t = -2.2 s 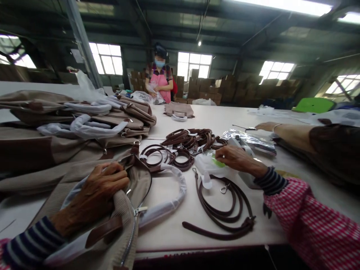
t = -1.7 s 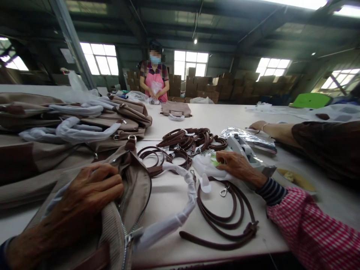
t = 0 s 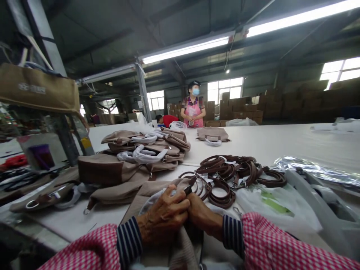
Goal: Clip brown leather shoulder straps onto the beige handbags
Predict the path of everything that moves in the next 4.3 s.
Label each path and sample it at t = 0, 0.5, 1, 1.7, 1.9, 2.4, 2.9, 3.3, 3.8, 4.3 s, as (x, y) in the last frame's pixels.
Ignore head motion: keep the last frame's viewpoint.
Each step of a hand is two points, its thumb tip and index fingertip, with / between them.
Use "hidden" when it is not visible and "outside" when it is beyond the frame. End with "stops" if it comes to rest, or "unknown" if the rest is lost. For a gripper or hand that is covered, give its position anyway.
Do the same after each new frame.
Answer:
beige handbag with brown trim: (172, 236) (170, 236) (168, 240) outside outside outside (162, 265) (168, 246) (166, 239) (171, 234)
left hand: (184, 219)/(184, 217) (181, 217)/(179, 219) (179, 215)/(177, 219) (180, 214)/(176, 222) (179, 214)/(176, 222) (176, 214)/(176, 218) (174, 212)/(173, 217) (175, 207)/(180, 208) (176, 194)/(189, 196) (185, 204)/(187, 205)

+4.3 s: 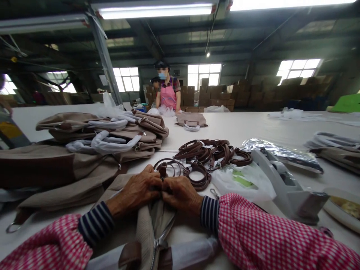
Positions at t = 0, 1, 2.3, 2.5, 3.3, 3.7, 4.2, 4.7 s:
beige handbag with brown trim: (143, 229) (135, 245) (131, 264) (130, 263) (132, 267) (127, 268) outside outside
coiled brown leather strap with metal clips: (197, 177) hidden (192, 201) (192, 201) (193, 194) (201, 199) stops
left hand: (161, 193)/(162, 194) (158, 193)/(156, 198) stops

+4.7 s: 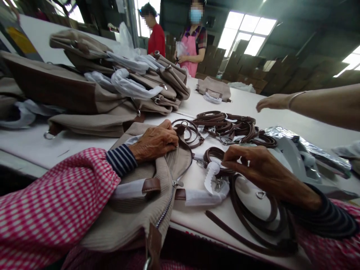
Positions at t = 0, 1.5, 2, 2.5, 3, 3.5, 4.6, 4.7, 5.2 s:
beige handbag with brown trim: (143, 194) (160, 171) (147, 190) (142, 193) stops
coiled brown leather strap with metal clips: (219, 162) (205, 151) (207, 154) (208, 158) (205, 161) (202, 158) (205, 156) (204, 156) (207, 159)
left hand: (175, 146)/(174, 149) (183, 155)/(179, 153) (181, 148)/(184, 147) (182, 151)/(181, 152) (176, 149)/(177, 152) (176, 151)/(178, 152) (179, 151)/(175, 152) (180, 150)/(176, 152) (180, 148)/(178, 151)
right hand: (223, 163)/(227, 167) (202, 136)/(200, 141) (190, 137)/(193, 138) (192, 143)/(197, 150) (195, 153)/(198, 159) (195, 160)/(199, 165) (198, 162)/(204, 169) (199, 158)/(203, 164) (199, 141)/(199, 146)

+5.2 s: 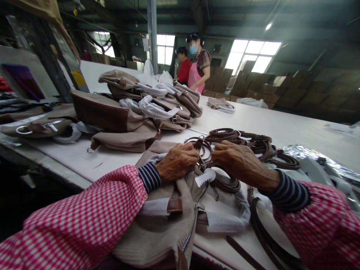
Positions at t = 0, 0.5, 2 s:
coiled brown leather strap with metal clips: (224, 178) (223, 179) (202, 180)
left hand: (197, 165)/(194, 169) (197, 165)/(195, 167) (185, 157)/(183, 163)
right hand: (216, 160)/(215, 165) (215, 165)/(209, 171) (193, 165)/(195, 170)

